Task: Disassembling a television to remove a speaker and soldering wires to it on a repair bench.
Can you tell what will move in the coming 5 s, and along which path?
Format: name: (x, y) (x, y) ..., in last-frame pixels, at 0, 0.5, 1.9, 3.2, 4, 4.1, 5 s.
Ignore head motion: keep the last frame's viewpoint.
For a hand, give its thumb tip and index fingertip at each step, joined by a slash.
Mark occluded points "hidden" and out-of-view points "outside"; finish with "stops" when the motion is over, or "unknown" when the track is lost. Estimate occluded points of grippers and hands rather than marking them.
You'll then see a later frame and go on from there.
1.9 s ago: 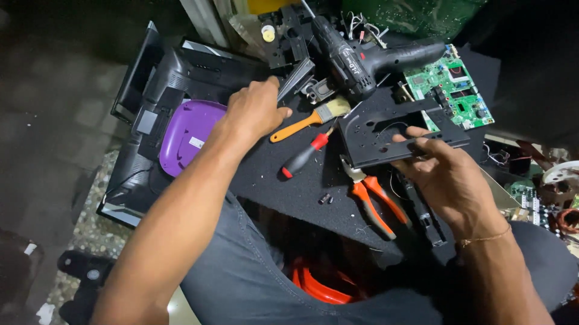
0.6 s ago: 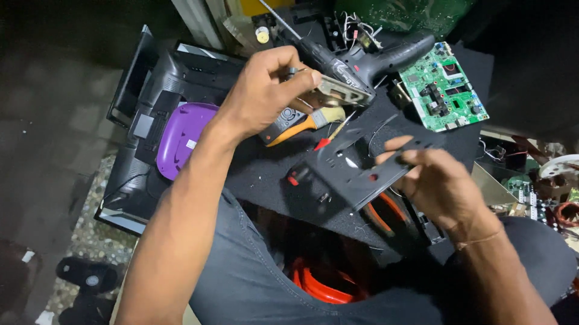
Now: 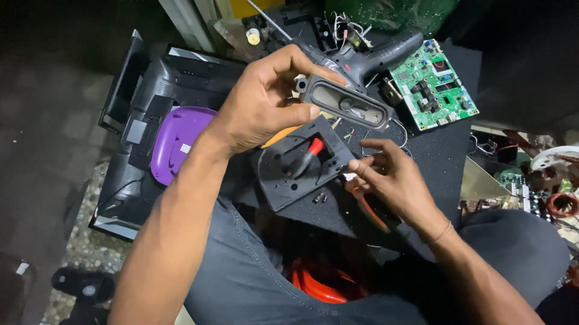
black plastic mounting plate: (301, 166) (314, 174) stops
oblong TV speaker: (346, 104) (336, 96) (396, 126) (383, 111) stops
bent metal bracket: (391, 91) (391, 91) (391, 91) (388, 101) (396, 119) (399, 119) (397, 126)
left hand: (323, 111)/(327, 82) (324, 95)/(317, 82) (344, 113)/(342, 115) (339, 120)/(336, 123) (362, 118)/(371, 107) (358, 114)/(368, 105) (366, 133)/(377, 122)
right hand: (351, 164)/(356, 147) (375, 154)/(374, 137) (400, 141)/(420, 137) (399, 113)/(401, 112) (400, 135)/(419, 111) (402, 139)/(429, 93) (414, 131)/(416, 114)

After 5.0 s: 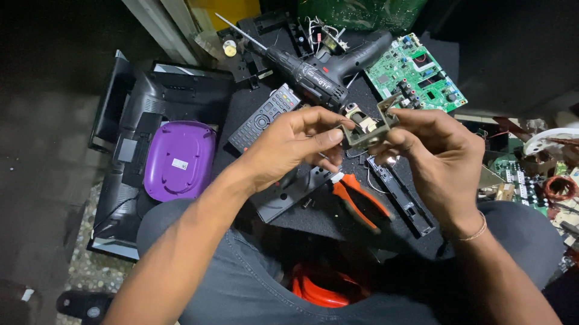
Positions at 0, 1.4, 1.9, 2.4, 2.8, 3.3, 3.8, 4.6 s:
bent metal bracket: (371, 131) (375, 123) (386, 121) (389, 136) (387, 138) (384, 136) (383, 140) (378, 133)
left hand: (342, 139)/(354, 127) (331, 132)/(347, 122) (341, 144)/(354, 145) (353, 147)/(365, 140) (349, 146)/(355, 139) (348, 143)/(350, 136) (347, 146)/(348, 141) (364, 153)/(364, 126)
right hand: (390, 134)/(391, 116) (402, 135)/(408, 120) (400, 129)/(395, 109) (378, 137)/(367, 121) (380, 144)/(367, 120) (374, 145)/(362, 119) (376, 143)/(363, 122) (375, 135)/(370, 106)

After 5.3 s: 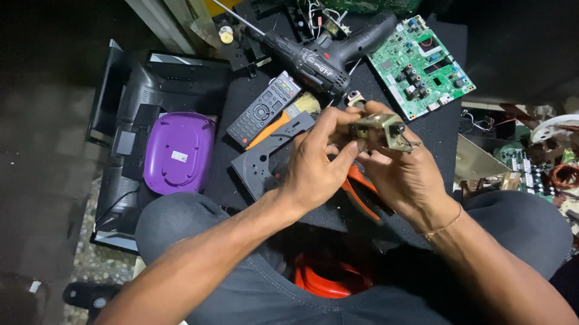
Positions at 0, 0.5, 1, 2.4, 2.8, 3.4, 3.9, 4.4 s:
bent metal bracket: (382, 130) (381, 125) (384, 134) (386, 131) (388, 126) (390, 120) (385, 120) (386, 128)
left hand: (359, 145)/(356, 121) (360, 140)/(358, 114) (361, 142)/(363, 120) (361, 138)/(362, 112) (366, 140)/(360, 109) (354, 131)/(365, 116) (357, 135)/(361, 122) (363, 145)/(366, 131)
right hand: (371, 140)/(368, 108) (374, 136)/(366, 103) (379, 128)/(373, 111) (377, 134)/(374, 106) (374, 135)/(371, 101) (392, 119)/(371, 105) (387, 122)/(366, 110) (387, 124)/(368, 118)

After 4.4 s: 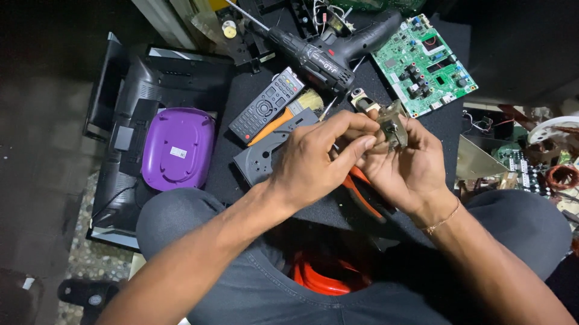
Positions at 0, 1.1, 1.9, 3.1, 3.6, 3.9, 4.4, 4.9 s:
bent metal bracket: (392, 125) (372, 124) (424, 92) (369, 79) (366, 86) stops
left hand: (370, 141)/(373, 128) (355, 144)/(358, 119) (342, 138)/(351, 124) (321, 96)/(325, 93) (323, 99)/(324, 98) (323, 101)/(323, 103) (325, 106)/(325, 105) (339, 114)/(338, 114)
right hand: (393, 121)/(374, 115) (376, 120)/(368, 134) (411, 102)/(408, 85) (382, 87)/(386, 73) (381, 98)/(378, 78) (433, 77)/(432, 59) (441, 82)/(478, 67) (397, 123)/(413, 105)

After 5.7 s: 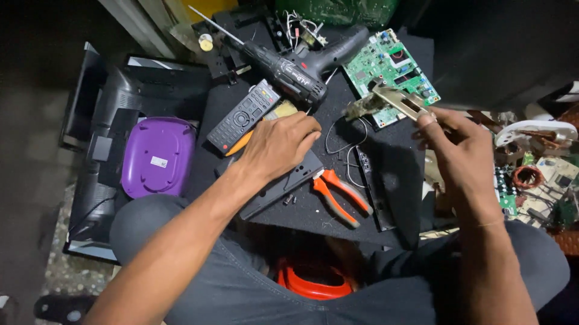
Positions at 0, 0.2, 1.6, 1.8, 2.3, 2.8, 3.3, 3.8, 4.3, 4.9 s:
oblong TV speaker: (400, 103) (386, 113) (352, 119) (353, 118) (349, 117) (350, 117) (350, 115) (346, 119) (334, 150) (302, 126)
bent metal bracket: (362, 107) (358, 111) (341, 105) stops
left hand: (316, 132)/(314, 130) (316, 134)/(314, 131) (319, 122)/(320, 100) (317, 118)/(316, 105) (313, 111)/(313, 108) (311, 108)/(312, 113) (312, 108)/(312, 113) (313, 117)/(315, 116) (336, 162)/(331, 146) (302, 131)/(300, 126)
right hand: (417, 117)/(415, 113) (405, 127)/(411, 115) (378, 143)/(373, 110) (381, 136)/(374, 113) (380, 141)/(373, 107) (377, 146)/(370, 106) (378, 137)/(373, 104) (381, 129)/(378, 106) (356, 153)/(353, 135) (363, 131)/(365, 115)

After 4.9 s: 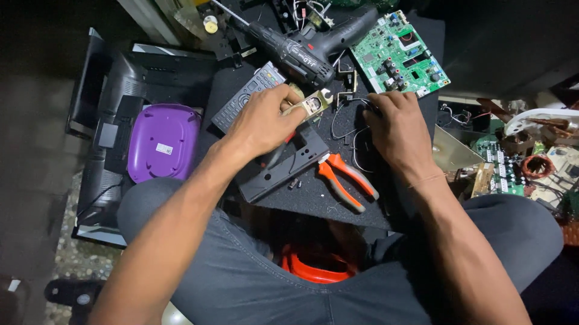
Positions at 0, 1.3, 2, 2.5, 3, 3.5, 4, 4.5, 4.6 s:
oblong TV speaker: (306, 107) (305, 88) (290, 102) (295, 97) (304, 109) (301, 107) (313, 112) stops
bent metal bracket: (346, 87) (338, 100) (341, 106) (330, 107) (335, 105) (350, 98) (351, 92) stops
left hand: (306, 113)/(303, 109) (334, 102)/(326, 91) (322, 100)/(319, 104) (326, 102)/(321, 97) (335, 114)/(332, 104) (327, 120)/(323, 109) (345, 119)/(340, 107) (346, 126)/(342, 116) (347, 126)/(342, 115)
right hand: (368, 115)/(370, 98) (343, 121)/(341, 113) (356, 127)/(354, 112) (348, 122)/(345, 111) (342, 121)/(346, 107) (351, 116)/(358, 91) (356, 112)/(357, 88) (362, 113)/(364, 90) (364, 109)/(365, 87)

